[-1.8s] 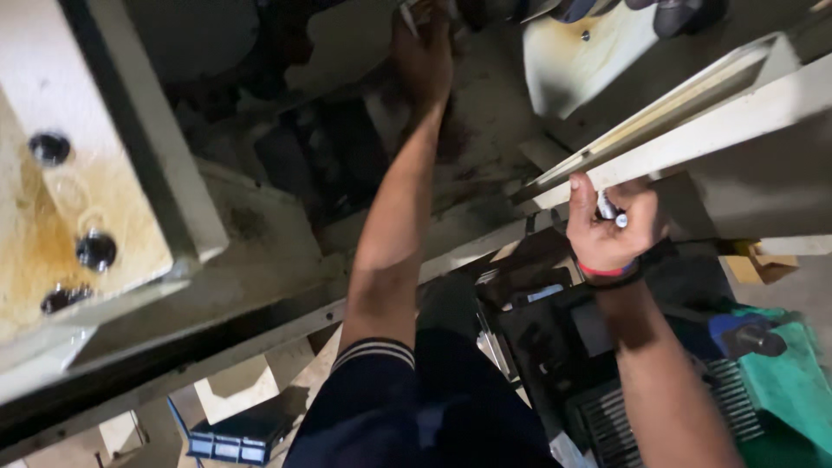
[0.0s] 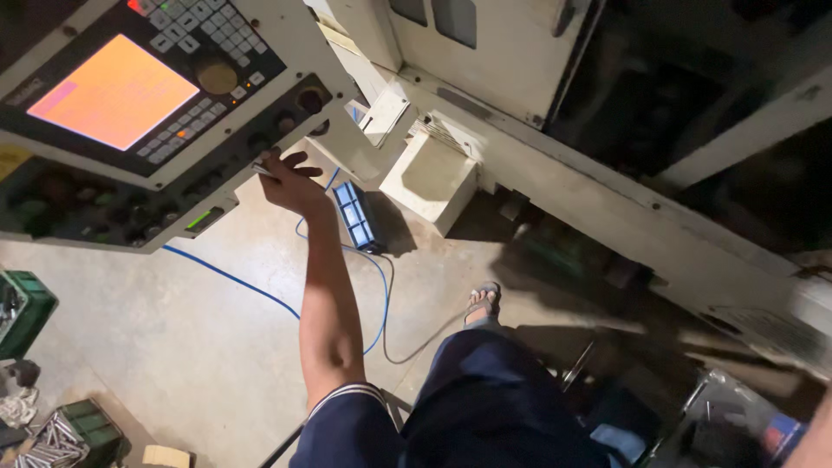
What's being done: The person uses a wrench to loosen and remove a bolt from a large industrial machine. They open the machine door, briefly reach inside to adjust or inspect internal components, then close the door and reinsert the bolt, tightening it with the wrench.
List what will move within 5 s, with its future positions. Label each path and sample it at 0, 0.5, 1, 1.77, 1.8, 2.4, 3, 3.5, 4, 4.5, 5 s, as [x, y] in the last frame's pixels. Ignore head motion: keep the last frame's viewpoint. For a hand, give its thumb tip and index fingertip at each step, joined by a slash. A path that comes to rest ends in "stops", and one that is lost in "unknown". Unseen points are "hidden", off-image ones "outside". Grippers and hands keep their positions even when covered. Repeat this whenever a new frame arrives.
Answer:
left cream sliding machine door: [481, 45] [481, 45] outside outside outside [577, 6] [517, 74] stops
stepped steel pin: [263, 170] [337, 157] [566, 43] [688, 142] [693, 145] [732, 178] [582, 271] [610, 318] [612, 391] [588, 399] [576, 383]
stepped steel pin: hidden hidden [720, 214] [687, 208] [688, 210] [665, 240] [641, 274] [683, 350] [693, 418] [675, 424] [662, 411]
left hand: [268, 153]/[276, 145] [342, 136]/[355, 145] [595, 23]/[587, 24] [718, 147]/[709, 144] [726, 150]/[723, 142] [759, 195]/[771, 186] [603, 280]/[604, 274] [638, 330]/[639, 356] [648, 420]/[661, 419] [630, 436]/[640, 419] [619, 416]/[626, 409]

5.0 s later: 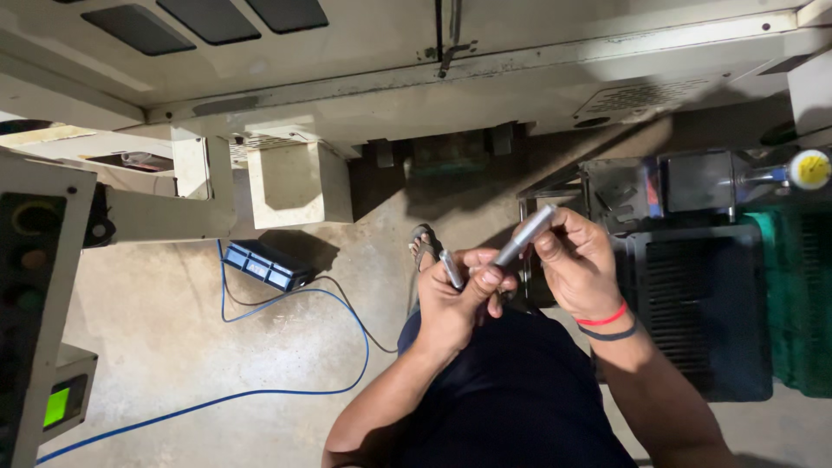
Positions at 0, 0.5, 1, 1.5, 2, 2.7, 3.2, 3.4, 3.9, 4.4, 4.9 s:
stepped steel pin: [451, 270] [442, 255] [444, 253] [471, 256] [408, 320] [451, 230] [479, 253] [503, 263] [498, 278] [484, 284] [469, 285]
stepped steel pin: [521, 238] [501, 219] [504, 212] [513, 237] [435, 297] [473, 217] [513, 241] [538, 253] [538, 275] [522, 276] [534, 255]
small dark snap gauge: [621, 191] [621, 191] [621, 191] [621, 191] [621, 191] [604, 184] [581, 214] [538, 243] [526, 261] [515, 261] [514, 234]
left hand: [494, 269]/[501, 258] [471, 250]/[494, 243] [475, 247]/[491, 237] [489, 251]/[506, 257] [448, 283]/[438, 267] [466, 232]/[461, 250] [497, 257]/[493, 248] [516, 270]/[513, 250] [517, 285]/[512, 285] [506, 290]/[498, 281] [527, 269]/[518, 258]
right hand: [542, 240]/[531, 233] [546, 224]/[527, 230] [520, 223]/[506, 205] [520, 234]/[508, 229] [548, 238]/[561, 219] [583, 211]/[601, 193] [582, 229]/[574, 206] [548, 256]/[533, 229] [530, 270]/[523, 248] [520, 263]/[510, 252] [551, 231]/[533, 225]

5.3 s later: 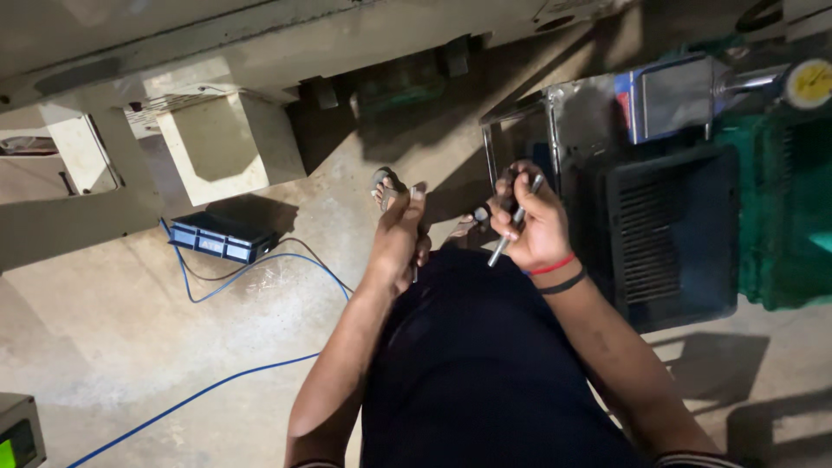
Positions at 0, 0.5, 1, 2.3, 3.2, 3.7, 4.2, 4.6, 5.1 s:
stepped steel pin: [415, 264] [501, 226] [504, 244] [423, 242] [439, 225] [463, 229] [490, 270] [478, 270] [429, 279]
stepped steel pin: [516, 221] [505, 245] [509, 250] [564, 150] [547, 175] [529, 256] [523, 268] [495, 261] [452, 260]
small dark snap gauge: [515, 186] [488, 215] [488, 233] [580, 111] stops
dark steel snap gauge: [586, 151] [586, 151] [586, 151] hidden [546, 182] [501, 244] [500, 260] [471, 266] [420, 273]
left hand: [426, 195]/[432, 197] [483, 247]/[480, 229] [485, 258]/[480, 258] [450, 237]/[424, 255] [460, 235]/[437, 242] [479, 238]/[488, 247] [497, 286]/[482, 267] [445, 299]/[449, 273] [393, 288]/[398, 290]
right hand: [525, 178]/[520, 171] [499, 192]/[479, 201] [497, 210]/[478, 222] [586, 119]/[585, 130] [538, 177]/[551, 179] [513, 249]/[508, 240] [507, 244]/[498, 231] [477, 245]/[464, 243] [432, 246]/[423, 244]

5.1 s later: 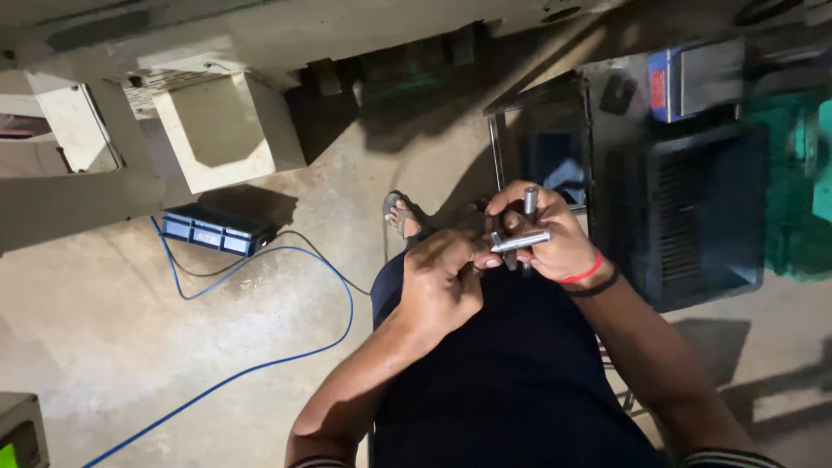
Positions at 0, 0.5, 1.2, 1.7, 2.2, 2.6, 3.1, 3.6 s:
stepped steel pin: [519, 242] [447, 275] [506, 245] [496, 271] [472, 248] [503, 250] [504, 258] [429, 294]
stepped steel pin: [529, 226] [518, 216] [521, 238] [532, 256] [527, 248] [519, 242] [526, 248] [524, 239]
dark steel snap gauge: [503, 238] [488, 214] [493, 250] [488, 262] [501, 250] [491, 258] [490, 259] [485, 232]
left hand: [475, 254]/[487, 254] [475, 245]/[443, 249] [465, 256]/[474, 258] [483, 291]/[466, 259] [474, 271]/[454, 257] [476, 260]/[470, 261] [475, 262]/[471, 266] [484, 266]/[442, 281]
right hand: [509, 212]/[496, 211] [494, 190]/[484, 187] [496, 222]/[487, 220] [499, 238]/[489, 231] [505, 219]/[493, 214] [493, 222]/[484, 224] [497, 229]/[486, 229] [501, 213]/[492, 206]

